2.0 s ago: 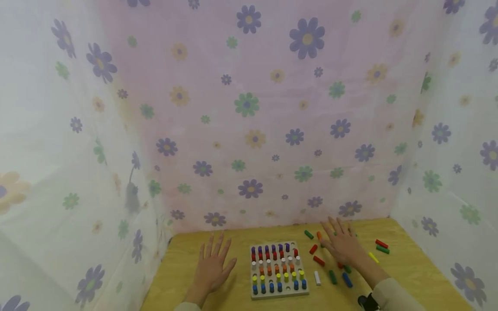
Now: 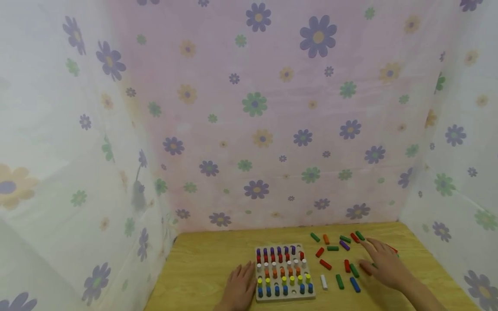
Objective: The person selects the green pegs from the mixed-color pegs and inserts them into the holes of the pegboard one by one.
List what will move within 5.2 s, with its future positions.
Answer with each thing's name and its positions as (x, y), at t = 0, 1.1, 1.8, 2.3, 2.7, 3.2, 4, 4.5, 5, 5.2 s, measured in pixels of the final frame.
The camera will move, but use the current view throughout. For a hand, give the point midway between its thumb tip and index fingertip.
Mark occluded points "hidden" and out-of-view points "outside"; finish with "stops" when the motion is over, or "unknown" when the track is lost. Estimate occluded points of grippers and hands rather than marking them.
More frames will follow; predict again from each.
green peg: (393, 255) (393, 255) (393, 255) (390, 254) (388, 254) (390, 254) (375, 249) (354, 243) (331, 243) (325, 244)
right hand: (352, 251) (386, 254) (385, 254) (385, 256) (386, 258) (387, 260) (372, 249) (349, 244) (326, 242) (319, 243)

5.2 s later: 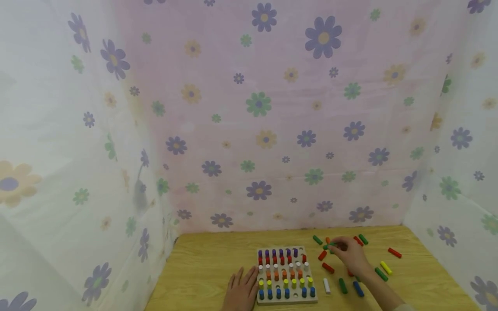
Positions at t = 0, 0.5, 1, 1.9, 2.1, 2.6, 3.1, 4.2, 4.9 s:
green peg: (328, 246) (314, 248) (299, 252) (281, 246) (277, 245) (267, 243) (264, 246) stops
right hand: (322, 245) (308, 249) (295, 251) (275, 245) (271, 242) (262, 241) (257, 243) (255, 246) (254, 246)

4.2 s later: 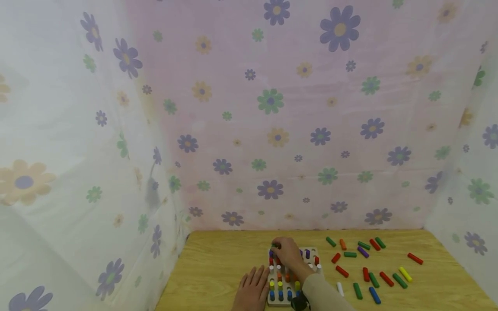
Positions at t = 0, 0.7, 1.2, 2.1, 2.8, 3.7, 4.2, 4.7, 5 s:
right hand: (266, 246) (264, 246) (271, 242) (309, 253) (344, 259) (380, 240) (380, 242) (379, 246) (378, 248)

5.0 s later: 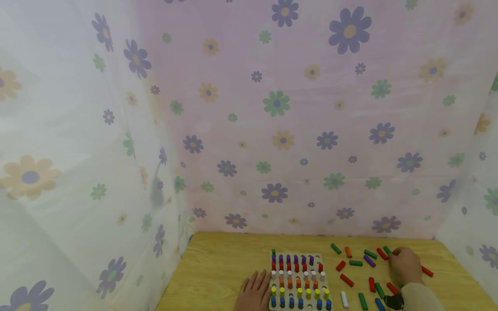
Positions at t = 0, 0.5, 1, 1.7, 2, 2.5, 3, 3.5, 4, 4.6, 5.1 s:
green peg: (388, 251) hidden hidden (377, 251) (364, 254) (340, 254) (321, 258) (310, 257) (300, 257) (293, 253) (287, 251)

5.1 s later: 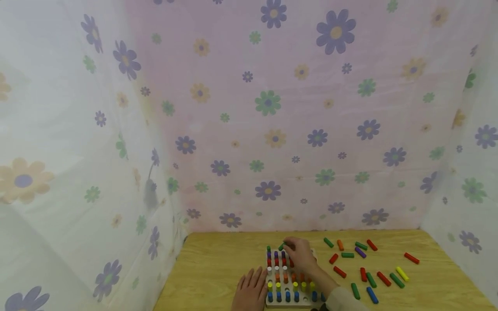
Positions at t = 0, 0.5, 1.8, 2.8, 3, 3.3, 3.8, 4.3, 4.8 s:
right hand: (277, 244) (274, 245) (272, 247) (269, 248) (269, 249) (269, 249) (270, 246) (286, 247) (309, 250)

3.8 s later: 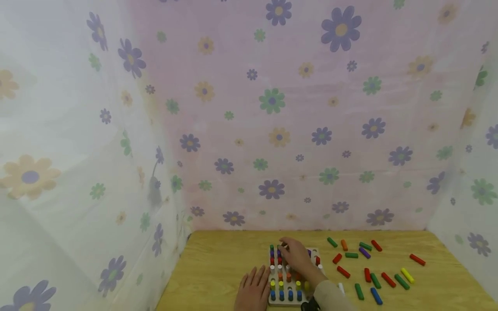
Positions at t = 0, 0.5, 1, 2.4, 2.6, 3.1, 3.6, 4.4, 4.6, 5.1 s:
green peg: (402, 282) (402, 282) (402, 282) (402, 282) (402, 282) (402, 282) (398, 280) (401, 282) (400, 277) (381, 269)
right hand: (273, 244) (289, 246) (312, 250) (384, 272) (391, 277) (396, 283) (395, 288) (397, 289) (395, 284) (374, 274)

